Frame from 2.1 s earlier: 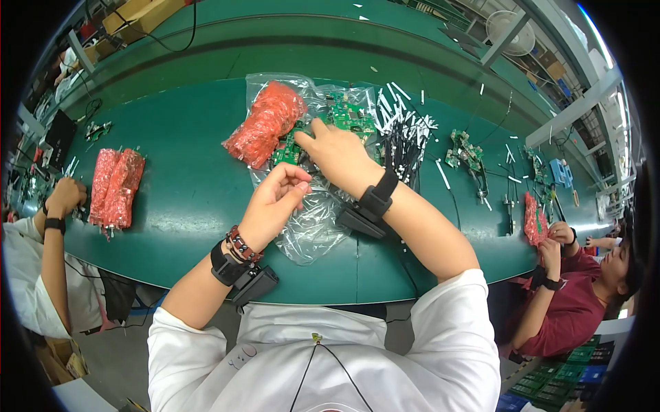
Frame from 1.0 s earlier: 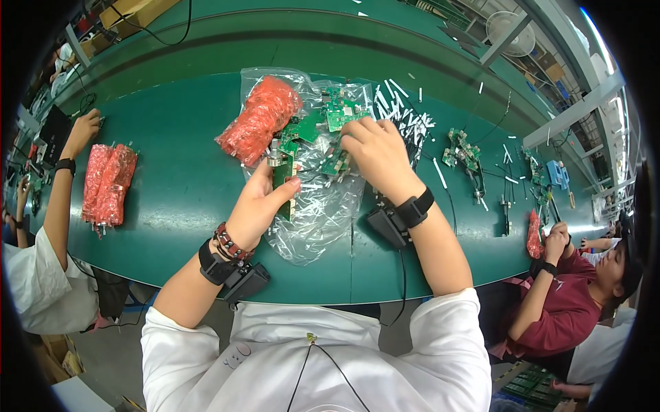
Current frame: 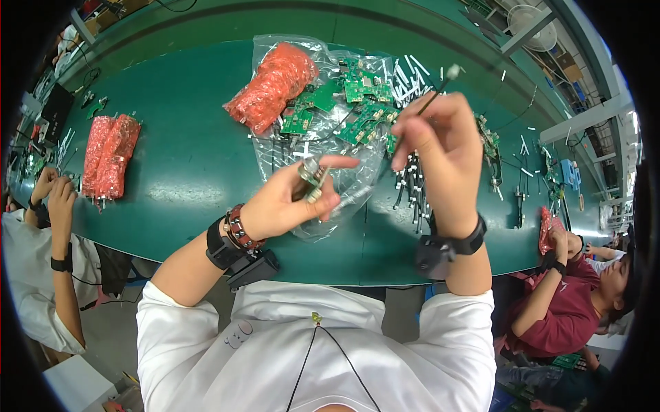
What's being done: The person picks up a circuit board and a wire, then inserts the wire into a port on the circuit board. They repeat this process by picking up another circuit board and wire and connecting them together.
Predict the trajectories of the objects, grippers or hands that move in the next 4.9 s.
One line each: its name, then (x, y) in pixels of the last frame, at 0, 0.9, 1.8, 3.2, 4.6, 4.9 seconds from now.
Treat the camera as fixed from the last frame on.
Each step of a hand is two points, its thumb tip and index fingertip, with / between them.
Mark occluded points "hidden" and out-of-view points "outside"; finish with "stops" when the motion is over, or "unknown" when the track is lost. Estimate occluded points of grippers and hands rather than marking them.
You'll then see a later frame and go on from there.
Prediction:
green circuit board: (313, 180) (334, 192) (334, 178) (348, 185) stops
black wire with white ends: (415, 116) (386, 173) (430, 188) (383, 264) (393, 245) (392, 244)
left hand: (336, 198)/(346, 164) (334, 199)/(340, 172) (331, 188)/(337, 169) (328, 208)/(340, 197) (327, 203)/(341, 194) (332, 202)/(342, 187)
right hand: (416, 119)/(412, 112) (393, 167)/(389, 153) (384, 180)/(392, 172) (368, 212)/(361, 212) (377, 202)/(377, 205) (377, 204)/(372, 200)

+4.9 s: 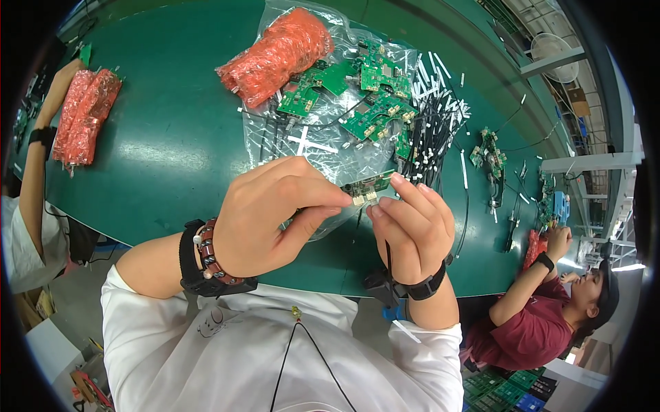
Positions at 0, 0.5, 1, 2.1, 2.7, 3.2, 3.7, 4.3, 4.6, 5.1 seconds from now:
green circuit board: (356, 190) (336, 202) (337, 192) (349, 227) (343, 212) (350, 216) (341, 214) stops
black wire with white ends: (389, 264) (389, 266) (390, 274) (387, 271) (367, 263) (366, 262) (360, 267) stops
left hand: (330, 207)/(347, 196) (334, 217)/(344, 187) (339, 210)/(339, 195) (326, 281)/(364, 211) (328, 237)/(345, 197) (334, 216)/(339, 206) (335, 217)/(343, 201) (329, 214)/(340, 199) (328, 206)/(339, 200) (332, 204)/(342, 203)
right hand: (380, 216)/(375, 210) (380, 218)/(377, 216) (378, 207)/(372, 210) (382, 217)/(387, 233) (368, 209)/(372, 226) (370, 209)/(373, 226) (362, 214)/(374, 235) (361, 213)/(370, 231) stops

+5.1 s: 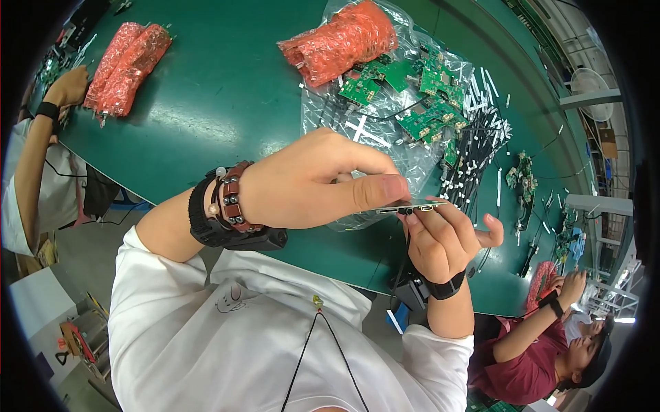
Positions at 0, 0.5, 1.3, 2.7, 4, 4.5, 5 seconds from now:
green circuit board: (392, 207) (394, 208) (396, 189) (392, 196) (407, 216) (408, 210) (409, 202)
black wire with white ends: (402, 265) (414, 263) (422, 276) (408, 286) (380, 277) (374, 274) (441, 279)
left hand: (401, 192)/(396, 195) (396, 199)/(399, 200) (385, 229)/(395, 180) (377, 214)/(390, 182) (376, 214)/(393, 205) (375, 212)/(391, 205) (379, 204)/(403, 188)
right hand: (408, 210)/(417, 225) (409, 215)/(407, 223) (404, 195)/(409, 199) (396, 202)/(397, 200) (403, 220)/(407, 209) (402, 219)/(404, 206) (395, 207)/(399, 190)

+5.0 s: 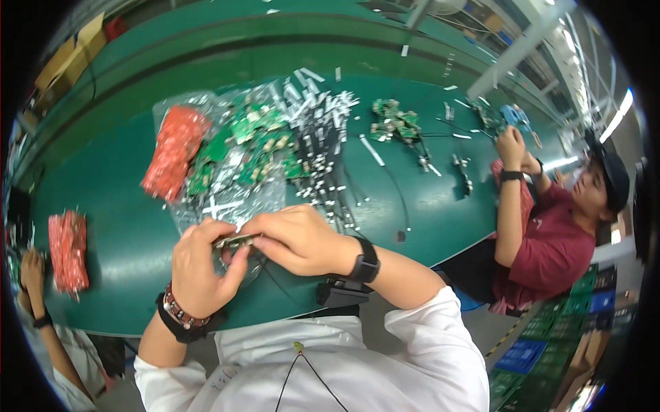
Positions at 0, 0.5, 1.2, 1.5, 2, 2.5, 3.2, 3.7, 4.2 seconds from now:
green circuit board: (235, 243) (241, 233) (413, 137) (416, 137) (417, 144) stops
black wire with white ends: (276, 283) (213, 281) (399, 87) (433, 103) (439, 104) stops
green circuit board: (213, 147) (213, 147) (213, 147) (215, 146) (194, 137) (208, 230) (246, 218) (188, 187) (211, 204)
black wire with white ends: hidden hidden hidden hidden (329, 143) (360, 106) (357, 150) (246, 197) hidden
left hand: (241, 252)/(236, 234) (239, 241)/(216, 185) (214, 208)/(215, 187) (214, 152)/(214, 138) (166, 118)/(173, 129) (202, 193)/(208, 205) (260, 182)/(280, 172) (199, 148)/(222, 146) (213, 166)/(232, 148)
right hand: (261, 244)/(249, 233) (238, 224)/(229, 207) (418, 116)/(420, 116) (427, 105)/(425, 110) (336, 152)/(330, 142) (375, 106)/(374, 103) (368, 142)/(357, 142) (301, 231)/(294, 230) (304, 244)/(299, 234)

